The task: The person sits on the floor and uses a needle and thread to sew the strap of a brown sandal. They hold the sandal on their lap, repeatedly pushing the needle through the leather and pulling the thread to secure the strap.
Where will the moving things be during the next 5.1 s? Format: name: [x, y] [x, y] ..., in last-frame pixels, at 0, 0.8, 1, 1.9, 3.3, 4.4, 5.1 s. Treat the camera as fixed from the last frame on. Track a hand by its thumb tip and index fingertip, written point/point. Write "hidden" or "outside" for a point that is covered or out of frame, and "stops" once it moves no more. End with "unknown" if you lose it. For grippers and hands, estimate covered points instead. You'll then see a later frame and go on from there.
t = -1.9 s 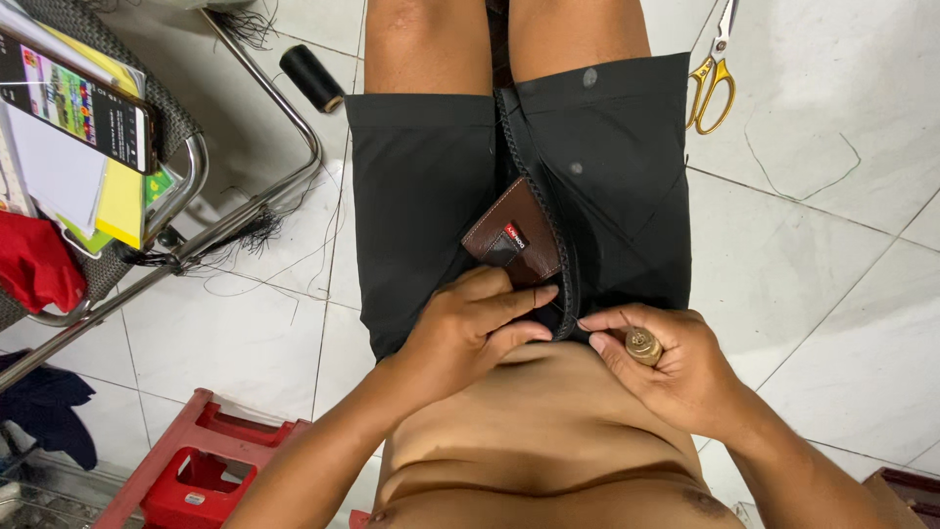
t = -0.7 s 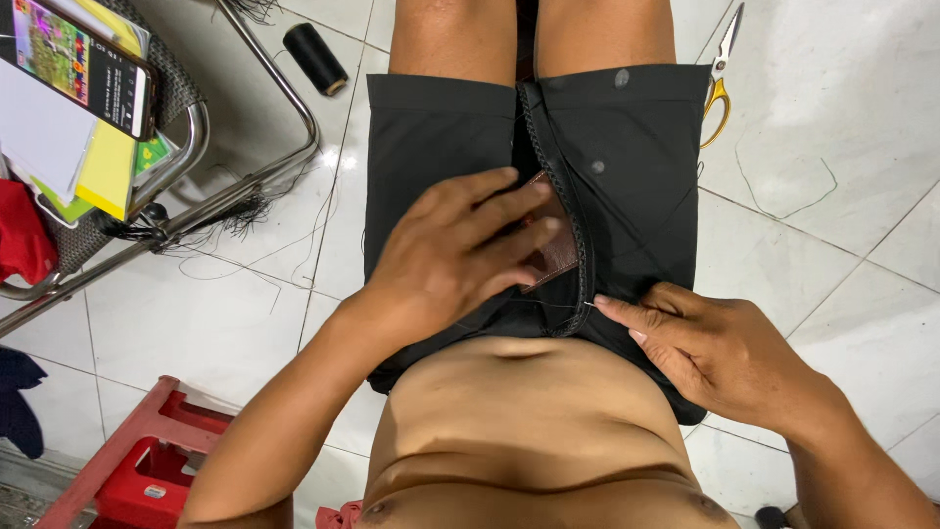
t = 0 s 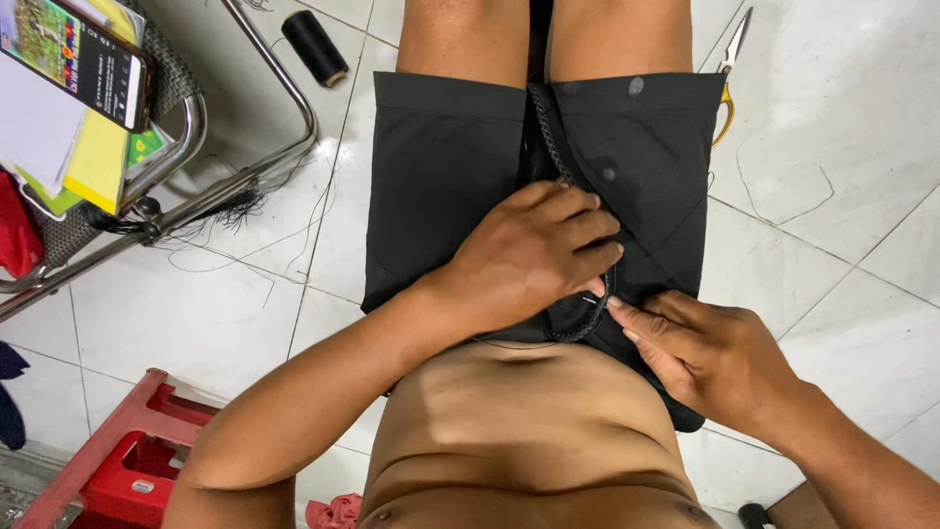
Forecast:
brown sandal with black sole: [566, 173] [569, 229] [566, 227] [560, 231] [557, 232] [554, 223] [575, 196]
wooden-handled sewing awl: [599, 301] [649, 316] [644, 314] [691, 365] [853, 261] [676, 361] [606, 304]
black sewing thread: [585, 298] [585, 301] [580, 304] [575, 312] [735, 268] hidden [561, 305]
left hand: [603, 283]/[614, 253] [578, 302]/[581, 293] [579, 320]/[573, 303] [563, 332]/[568, 314] [407, 258]/[391, 241] [608, 370]/[603, 314] [571, 275]/[589, 239]
right hand: [637, 329]/[613, 300] [632, 330]/[613, 304] [638, 336]/[614, 303] [663, 378]/[661, 357] [807, 235]/[817, 225] [644, 369]/[617, 341] [662, 335]/[610, 293]

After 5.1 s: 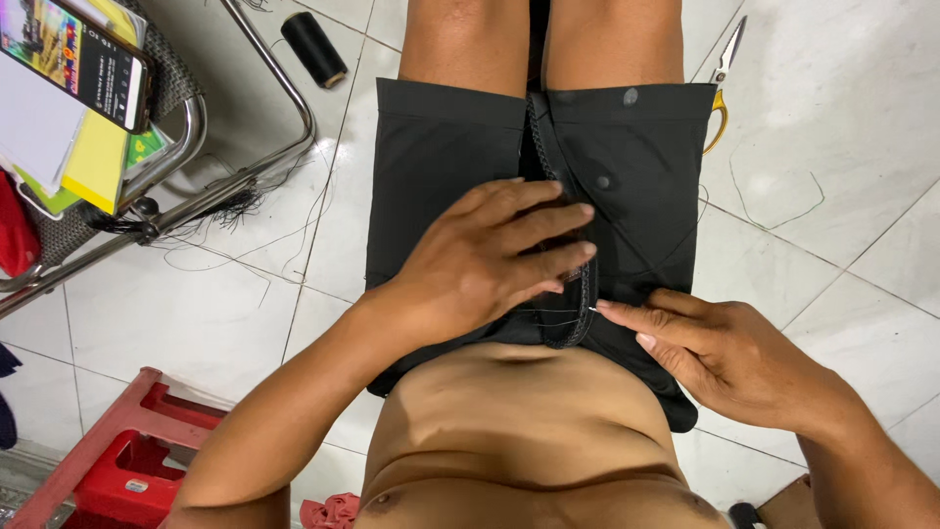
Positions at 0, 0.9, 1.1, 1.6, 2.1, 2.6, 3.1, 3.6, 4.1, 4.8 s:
brown sandal with black sole: [570, 206] [561, 174] [559, 170] [558, 233] [560, 227] [556, 223] [552, 234] [554, 233] [552, 229] [549, 227]
wooden-handled sewing awl: [599, 310] [595, 297] [591, 304] [595, 305] [592, 302] [636, 310] [681, 362] [665, 340] [868, 280] [751, 311]
black sewing thread: [555, 312] [582, 294] [572, 300] [573, 316] [581, 299] [600, 301] [570, 316] [582, 322] [666, 305] [715, 212]
left hand: [566, 282]/[583, 248] [602, 266]/[604, 252] [580, 257]/[596, 246] [549, 324]/[540, 338] [580, 310]/[577, 287] [586, 325]/[580, 282] [552, 339]/[558, 314] [543, 335]/[539, 338] [571, 307]/[560, 301] [555, 345]/[562, 290]
right hand: [653, 341]/[603, 299] [645, 327]/[611, 299] [646, 326]/[609, 305] [642, 323]/[612, 300] [636, 326]/[611, 301] [651, 326]/[625, 278] [647, 376]/[659, 360] [609, 336]/[611, 334] [805, 282]/[818, 258] [712, 269]/[723, 257]

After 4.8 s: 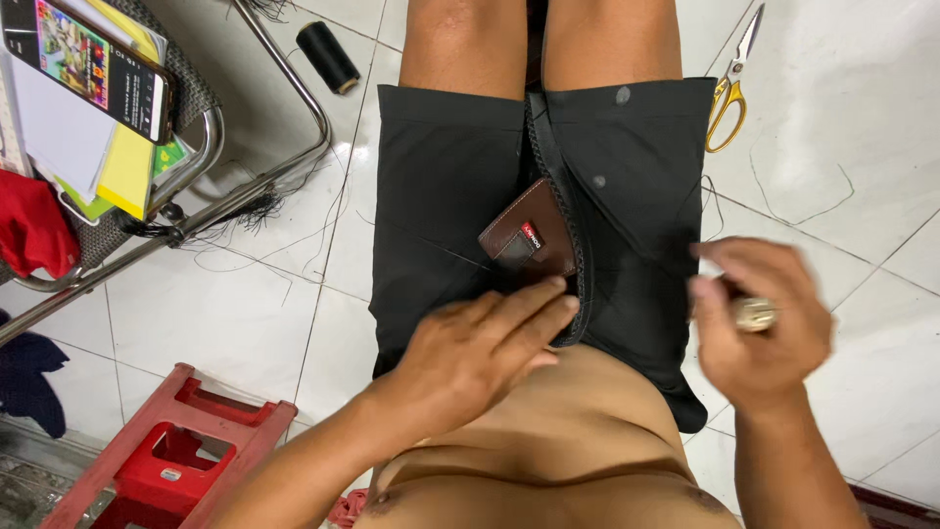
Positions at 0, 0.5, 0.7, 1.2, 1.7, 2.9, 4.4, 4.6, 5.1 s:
wooden-handled sewing awl: [752, 313] [662, 336] [651, 330] [652, 385] [589, 326] [597, 312] [685, 371] [716, 368] [625, 389]
black sewing thread: [714, 213] [593, 319] [590, 321] [538, 316] [491, 311] [420, 269] [568, 313] [567, 330] [574, 368]
left hand: [553, 347]/[557, 293] [565, 324]/[568, 290] [573, 321]/[541, 299] [583, 380]/[587, 318] [330, 254]/[297, 230] [571, 306]/[556, 318] [582, 344]/[566, 298] [557, 349]/[557, 319] [561, 364]/[558, 356]
right hand: [712, 271]/[722, 259] [620, 336]/[607, 327] [607, 334]/[595, 330] [616, 394]/[592, 364] [647, 359]/[600, 327] [655, 348]/[615, 311] [665, 391]/[659, 354] [650, 377]/[662, 337] [585, 388]/[586, 377]

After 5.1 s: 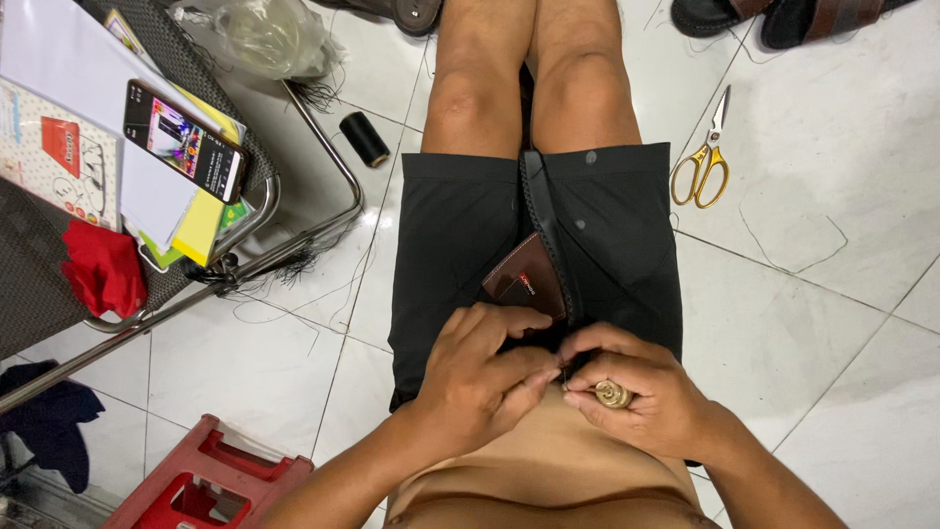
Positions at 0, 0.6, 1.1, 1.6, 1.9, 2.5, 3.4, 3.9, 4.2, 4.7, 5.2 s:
brown sandal with black sole: [540, 269] [541, 275] [541, 275] [541, 267] [529, 266] [543, 274] [561, 305] [551, 267] [552, 270] [547, 264] [556, 264]
wooden-handled sewing awl: [611, 394] [837, 278] [646, 354] [642, 358] [642, 382] [581, 330] [585, 321] stops
black sewing thread: [564, 373] [692, 304] [431, 329] [578, 352] [568, 347] [543, 334] [555, 321] [567, 328] [570, 342] [569, 340] [575, 328]
left hand: [550, 365]/[548, 361] [446, 309]/[446, 313] [531, 385]/[525, 391] [567, 354]/[524, 327] [578, 392]/[582, 323] [526, 315]/[527, 267] [587, 298]/[594, 267] [549, 331]/[538, 346] [563, 340]/[548, 347] [559, 348]/[561, 349] [577, 345]/[565, 328]
right hand: [576, 394]/[576, 384] [788, 263]/[807, 257] [610, 350]/[601, 322] [600, 363]/[586, 359] [605, 396]/[587, 375] [636, 359]/[586, 325] [640, 345]/[601, 321] [643, 360]/[604, 326] [640, 357]/[598, 325] [635, 354]/[596, 324] [633, 349]/[602, 319]

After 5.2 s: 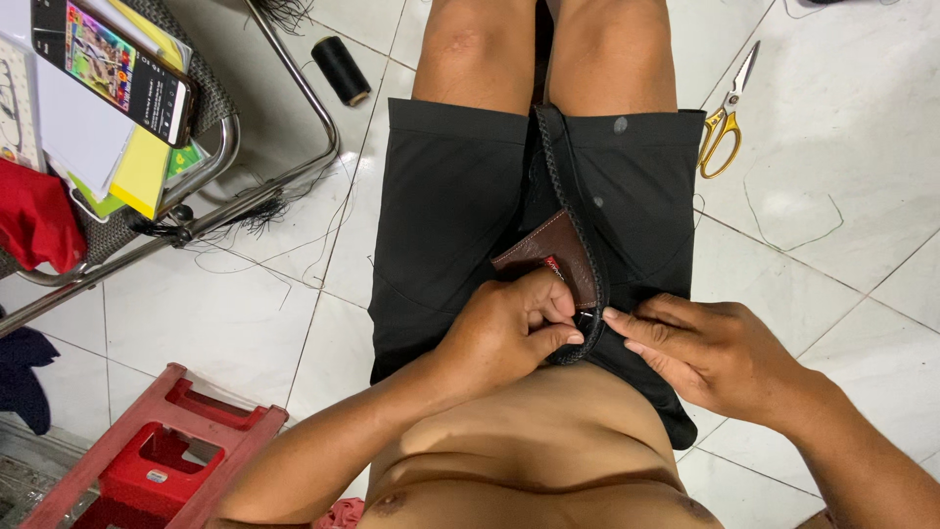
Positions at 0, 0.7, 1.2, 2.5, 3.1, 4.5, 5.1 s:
brown sandal with black sole: [564, 245] [567, 241] [561, 253] [548, 259] [553, 250] [564, 296] [577, 312]
wooden-handled sewing awl: [590, 313] [668, 349] [695, 368] [811, 315] [655, 354] [600, 323] [628, 306]
black sewing thread: [579, 317] [618, 323] [574, 319] [684, 255] [592, 338] [562, 326] [599, 300]
left hand: [579, 335]/[568, 316] [581, 342]/[580, 298] [583, 369]/[569, 345] [497, 333]/[484, 281] [572, 340]/[546, 305] [578, 287]/[597, 259] [611, 277]/[607, 258]
right hand: [640, 343]/[611, 311] [708, 331]/[644, 338] [639, 369]/[655, 328] [761, 269]/[771, 265] [604, 350]/[598, 349] [656, 356]/[606, 314] [689, 352]/[636, 304]

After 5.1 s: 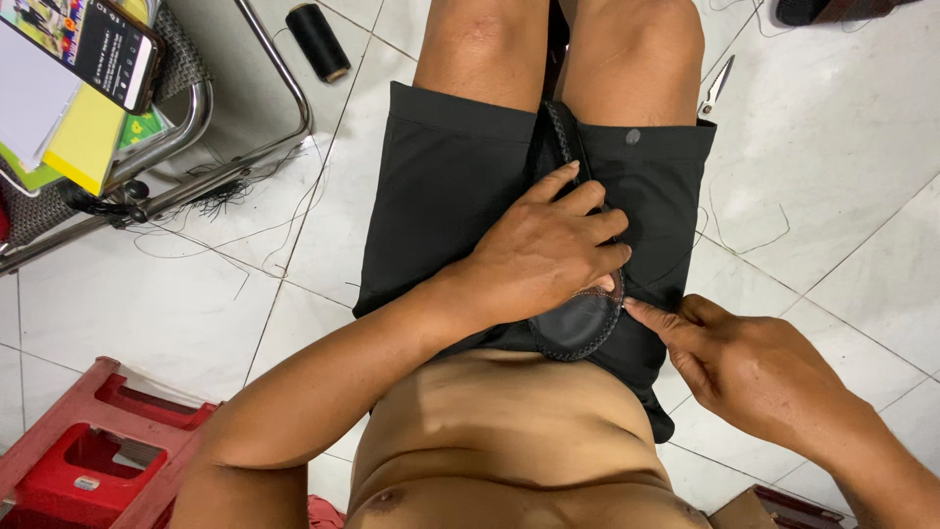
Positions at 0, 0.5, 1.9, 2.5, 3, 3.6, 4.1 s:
brown sandal with black sole: [577, 309] [573, 303] [572, 251] [572, 246] [572, 252] [581, 270] [575, 256]
wooden-handled sewing awl: [621, 303] [614, 306] [596, 312] [647, 326] [679, 369] [686, 368] [875, 304]
black sewing thread: [599, 297] [579, 298] [584, 311] [609, 310] [582, 317] [605, 332] [677, 320]
left hand: [612, 275]/[609, 256] [606, 284]/[622, 252] [584, 320]/[583, 300] [597, 334]/[591, 296] [570, 337]/[568, 301] [567, 351]/[562, 347] [586, 314]/[560, 319]
right hand: [678, 348]/[630, 301] [663, 336]/[627, 308] [630, 339]/[620, 313] [657, 348]/[637, 299] [683, 403]/[660, 319] [619, 359]/[625, 358] [823, 296]/[842, 281]

